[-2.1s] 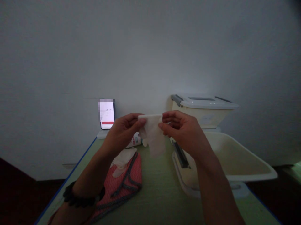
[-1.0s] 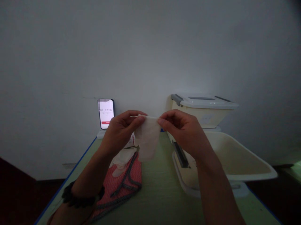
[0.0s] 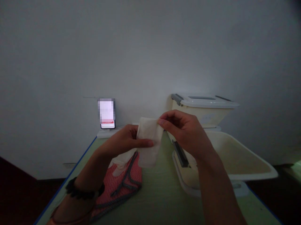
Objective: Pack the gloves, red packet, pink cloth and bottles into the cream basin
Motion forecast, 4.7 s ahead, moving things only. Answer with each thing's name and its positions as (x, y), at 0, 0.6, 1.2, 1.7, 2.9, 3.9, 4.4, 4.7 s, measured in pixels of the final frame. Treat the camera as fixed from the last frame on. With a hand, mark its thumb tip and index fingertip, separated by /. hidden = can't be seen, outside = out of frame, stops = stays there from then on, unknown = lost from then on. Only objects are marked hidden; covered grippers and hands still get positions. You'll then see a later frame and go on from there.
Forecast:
white latex glove: (150, 139) (150, 137) (155, 133) (155, 128) (157, 126) (154, 131) (153, 131) (151, 137)
left hand: (154, 144)/(153, 143) (156, 141)/(159, 144) (159, 155)/(159, 148) (161, 156)/(166, 146) (158, 152)/(165, 147) (157, 143)/(158, 140) (156, 134)/(160, 138) (152, 128)/(156, 130)
right hand: (158, 121)/(159, 123) (156, 124)/(154, 126) (162, 116)/(160, 116) (163, 115)/(160, 115) (166, 113)/(162, 109) (161, 118)/(156, 113) (158, 120)/(155, 117) (154, 130)/(145, 126)

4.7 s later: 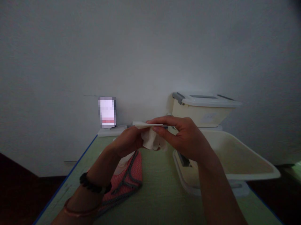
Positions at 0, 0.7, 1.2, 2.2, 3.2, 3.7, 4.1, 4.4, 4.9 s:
white latex glove: (151, 136) (153, 131) (147, 126) (148, 126) (151, 130) (152, 131) (151, 128) stops
left hand: (152, 126)/(157, 128) (155, 135)/(158, 133) (150, 124)/(151, 121) (147, 122)/(148, 117) (150, 129)/(150, 118) (149, 121)/(150, 117) (151, 127)/(150, 117) (150, 126)/(149, 116) (150, 125)/(149, 117)
right hand: (155, 128)/(146, 124) (161, 117)/(157, 114) (155, 124)/(155, 121) (156, 124)/(155, 121) (156, 125)/(155, 118) (157, 122)/(155, 117) (158, 124)/(157, 115) (157, 125)/(156, 115) (156, 124)/(154, 114)

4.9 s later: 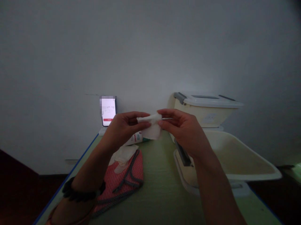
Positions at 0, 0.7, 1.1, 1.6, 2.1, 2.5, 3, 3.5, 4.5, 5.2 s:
white latex glove: (152, 126) (152, 128) (149, 126) (147, 126) (157, 128) (204, 121) (210, 128) (203, 135) (197, 137) (206, 133)
left hand: (152, 124)/(151, 116) (151, 125)/(150, 122) (150, 120)/(149, 122) (155, 130)/(147, 127) (165, 137)/(158, 133) (216, 130)/(202, 124) (210, 127)/(205, 125) (194, 115)/(198, 126) (196, 125)/(194, 126) (202, 120)/(200, 122)
right hand: (158, 123)/(157, 113) (158, 125)/(157, 115) (155, 128)/(155, 123) (154, 126)/(156, 124) (164, 130)/(163, 124) (213, 123)/(209, 121) (215, 128)/(211, 126) (213, 134)/(210, 132) (210, 143)/(205, 141) (210, 138)/(203, 125)

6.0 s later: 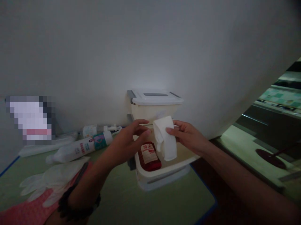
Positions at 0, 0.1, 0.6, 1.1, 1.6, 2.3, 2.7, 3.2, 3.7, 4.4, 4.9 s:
white latex glove: (165, 137) (170, 138) (172, 146) (168, 151) (165, 155) (164, 155) (165, 156) (167, 157) (152, 188) (117, 167) (122, 156)
cream plastic basin: (165, 160) (165, 160) (165, 160) (165, 160) (165, 160) (165, 160) (165, 160) (165, 152) (136, 198) (102, 199) (114, 177)
left hand: (150, 132)/(150, 125) (152, 135)/(151, 129) (153, 139)/(153, 137) (149, 140)/(151, 142) (150, 141)/(152, 144) (150, 141)/(152, 143) (150, 142)/(153, 144) (142, 141)/(137, 137) (91, 167)/(100, 152) (51, 184)/(70, 173) unknown
right hand: (165, 129)/(163, 128) (169, 131)/(166, 129) (169, 142)/(164, 137) unknown

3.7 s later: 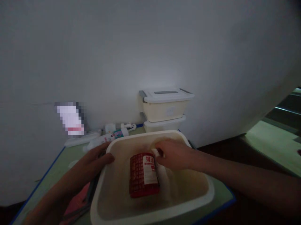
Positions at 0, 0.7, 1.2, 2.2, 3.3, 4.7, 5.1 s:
white latex glove: (166, 175) (135, 156) (138, 147) (128, 138) (131, 139) (130, 137) (129, 139)
cream plastic basin: (153, 177) (129, 176) (134, 163) (130, 165) stops
left hand: (117, 152)/(121, 143) (92, 163)/(102, 157) unknown
right hand: (158, 157)/(158, 156) (136, 149)/(137, 150) (140, 140)/(139, 141) (130, 128)/(134, 128) (130, 131)/(130, 131) (127, 129)/(133, 132) (127, 131)/(128, 131)

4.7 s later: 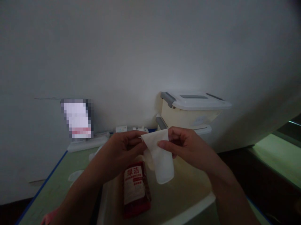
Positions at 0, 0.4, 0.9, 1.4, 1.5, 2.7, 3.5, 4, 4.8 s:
left hand: (151, 146)/(156, 139) (155, 148)/(155, 142) (155, 140)/(143, 137) (156, 141)/(151, 143) (156, 140)/(151, 142) (157, 139)/(153, 137) (159, 142)/(154, 135) (159, 142)/(154, 137) (159, 145)/(154, 139)
right hand: (158, 144)/(162, 147) (160, 148)/(156, 146) (166, 139)/(165, 141) (164, 138)/(166, 144) (164, 138)/(166, 143) (164, 140)/(164, 145) (163, 140)/(162, 144) (162, 143)/(158, 143) (162, 146)/(160, 147)

